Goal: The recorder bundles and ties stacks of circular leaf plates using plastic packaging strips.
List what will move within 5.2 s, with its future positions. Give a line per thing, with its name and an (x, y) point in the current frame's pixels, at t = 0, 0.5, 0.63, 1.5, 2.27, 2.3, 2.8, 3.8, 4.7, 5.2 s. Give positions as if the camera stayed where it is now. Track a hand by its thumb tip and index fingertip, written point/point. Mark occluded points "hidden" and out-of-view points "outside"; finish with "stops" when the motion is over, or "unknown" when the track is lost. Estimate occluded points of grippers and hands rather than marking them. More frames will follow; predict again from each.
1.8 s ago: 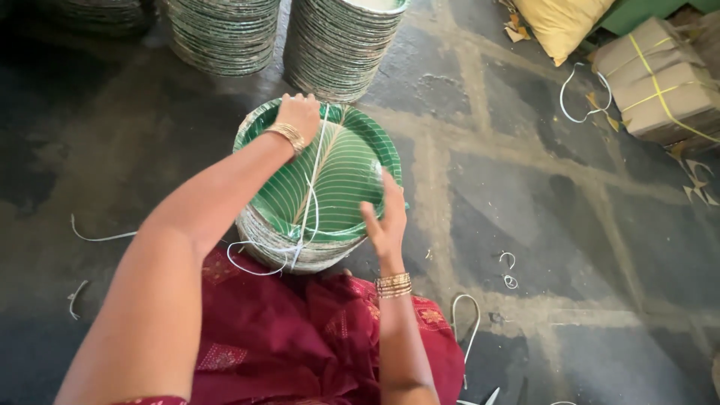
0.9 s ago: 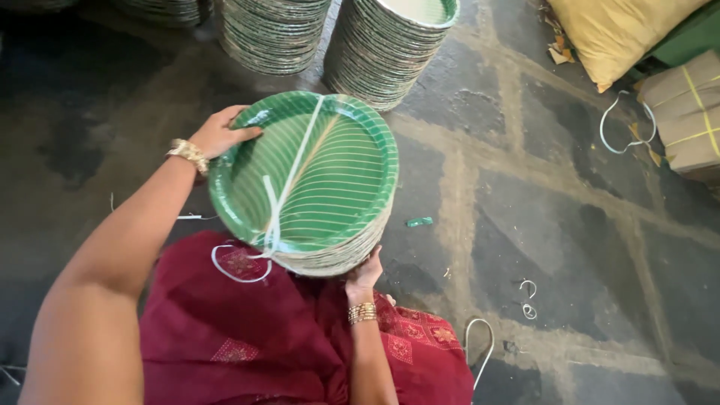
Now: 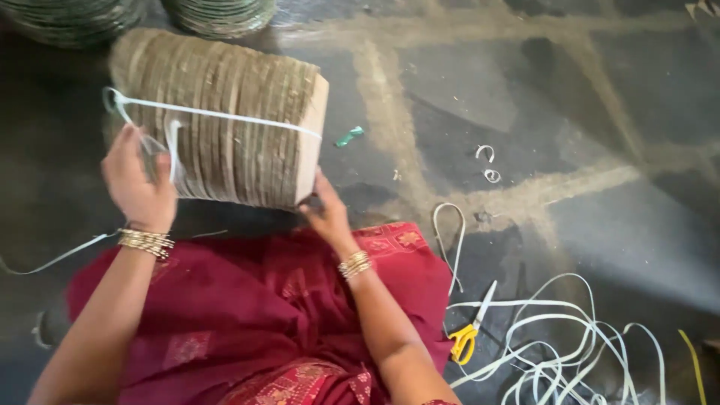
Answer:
tied stack of green leaf plates: (219, 120) (190, 109) (193, 116) (170, 148) (199, 125) (198, 125) (205, 117) (239, 169) (240, 184) (240, 148)
long white plastic strip: (461, 223) (461, 223) (461, 223) (461, 223) (461, 223) (461, 223) (461, 223) (461, 223) (457, 233) (540, 236)
left hand: (166, 159)/(137, 132) (273, 169)/(252, 117) (278, 185)/(253, 143) (261, 238)/(242, 250) (297, 205)/(268, 191) (296, 205)/(269, 191) (294, 202)/(269, 196) (275, 270)/(267, 258) (283, 275)/(277, 260) (348, 222)/(350, 220)
right hand: (301, 207)/(317, 169) (284, 197)/(301, 167) (284, 200)/(311, 160) (383, 174)/(383, 173) (304, 205)/(314, 180) (304, 205)/(315, 178) (303, 204)/(314, 178) (308, 232)/(338, 197) (454, 290)/(459, 285) (544, 254)/(548, 252)

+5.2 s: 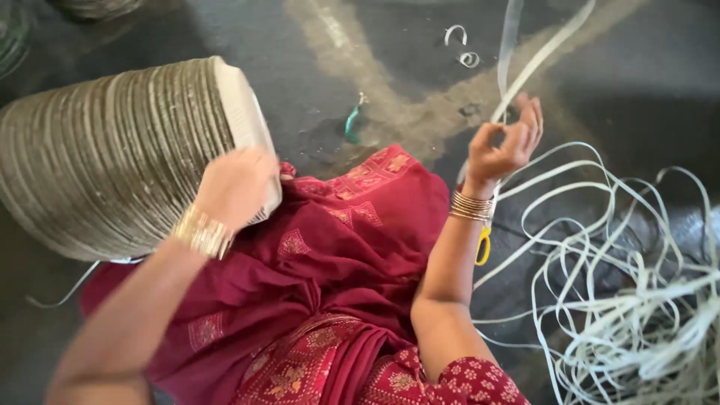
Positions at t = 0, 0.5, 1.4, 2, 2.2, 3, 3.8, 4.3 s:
long white plastic strip: (503, 104) (346, 145) (280, 183) (280, 174) (279, 171) (277, 155) (248, 153) (336, 116)
left hand: (266, 178)/(269, 175) (332, 151)/(331, 144) (262, 149)/(264, 146) (255, 143)/(259, 139) (254, 140)/(260, 128) unknown
right hand: (502, 124)/(504, 120) (354, 130)/(359, 131) (268, 159)/(268, 157) (262, 151)/(266, 135) (261, 150)/(260, 128) (283, 158)/(276, 144) (344, 89)/(355, 69) (345, 115)/(342, 105)

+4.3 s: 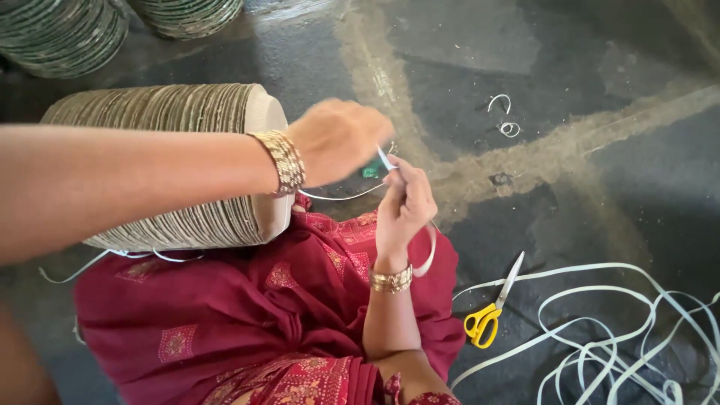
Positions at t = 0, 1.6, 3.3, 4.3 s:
long white plastic strip: (388, 166) (344, 178) hidden (320, 136)
left hand: (368, 154)/(367, 137) (300, 183)/(304, 174) unknown
right hand: (397, 171)/(395, 161) (306, 192)/(303, 185) (312, 189)/(313, 169) (300, 194)/(301, 157)

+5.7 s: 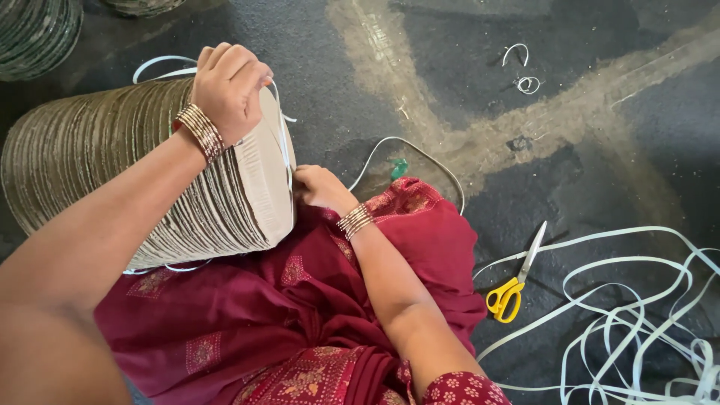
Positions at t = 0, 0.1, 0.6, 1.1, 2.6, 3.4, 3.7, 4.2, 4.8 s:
tied stack of green leaf plates: (146, 174) (147, 175) (144, 177) (150, 179) (206, 160) (227, 114) (192, 127) (106, 217) (120, 161)
long white plastic strip: (286, 152) (286, 152) (283, 136) (292, 150) (211, 100) (242, 58) (197, 66) (207, 81) (338, 95)
left hand: (262, 76)/(263, 82) (265, 79)/(265, 85) (271, 104)/(274, 106) (282, 139)/(290, 130) outside (142, 111)/(135, 108) (83, 140)/(78, 136) (147, 169)/(142, 80) (271, 130)/(272, 118)
right hand: (297, 195)/(297, 184) (296, 185)/(294, 177) (293, 170)/(288, 145) (298, 170)/(289, 156) (325, 173)/(322, 168) (342, 132)/(342, 120) (317, 134)/(315, 121) (259, 166)/(247, 156) (278, 155)/(274, 151)

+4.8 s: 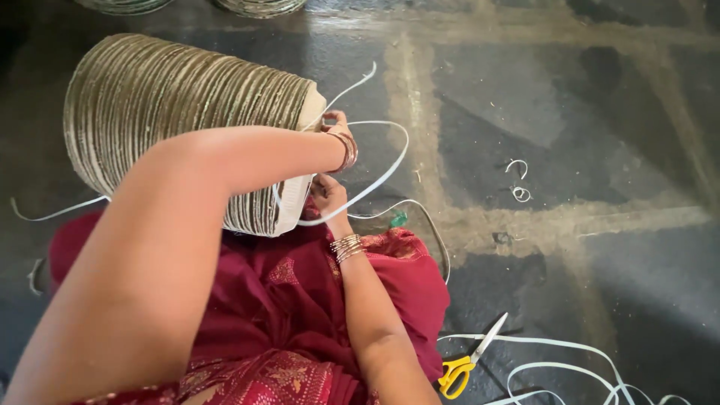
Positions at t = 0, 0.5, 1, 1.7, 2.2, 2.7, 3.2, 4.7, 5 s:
long white plastic strip: (388, 169) (376, 178) (378, 188) (386, 190) (385, 187) (391, 186) (384, 184) (386, 199) (363, 199)
left hand: (320, 163)/(325, 155) (339, 158)/(345, 154) (336, 169)/(340, 164) (329, 174)/(333, 170) (333, 173)/(337, 169) (336, 173)/(336, 166) (338, 173)/(340, 172) (325, 186)/(323, 181) (311, 201)/(312, 197)
right hand: (313, 186)/(313, 181) (319, 182)/(319, 182) (320, 180)/(328, 172) (328, 187)/(336, 170) (329, 187)/(330, 185) (324, 193)/(326, 184) (329, 190)/(327, 187) (324, 190)/(324, 187) (329, 187)/(330, 183)

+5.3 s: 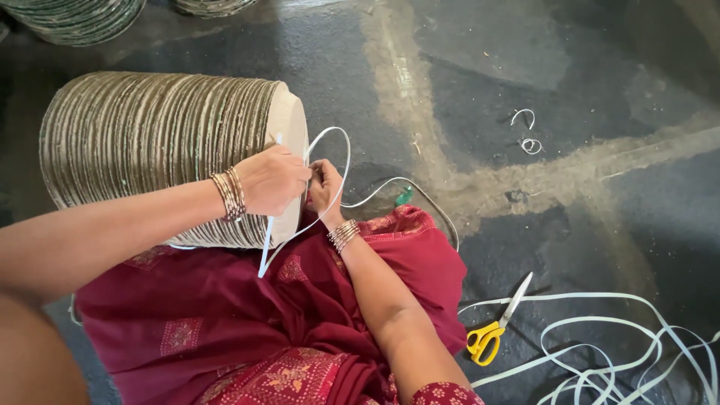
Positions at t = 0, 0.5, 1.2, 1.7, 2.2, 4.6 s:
tied stack of green leaf plates: (171, 158) (171, 158) (163, 148) (166, 147) (181, 138) (162, 129)
long white plastic strip: (343, 177) (331, 171) (298, 193) (299, 175) (294, 123) (285, 112)
left hand: (291, 199)/(285, 196) (287, 187)/(282, 187) (255, 120)/(255, 124) (251, 114)/(252, 112) (271, 77)/(264, 72) (39, 134)/(44, 136)
right hand: (313, 172)/(311, 170) (305, 176)/(307, 181) (298, 185)/(296, 181) (298, 200)/(293, 180) (283, 220)/(298, 179) (284, 212)/(310, 168)

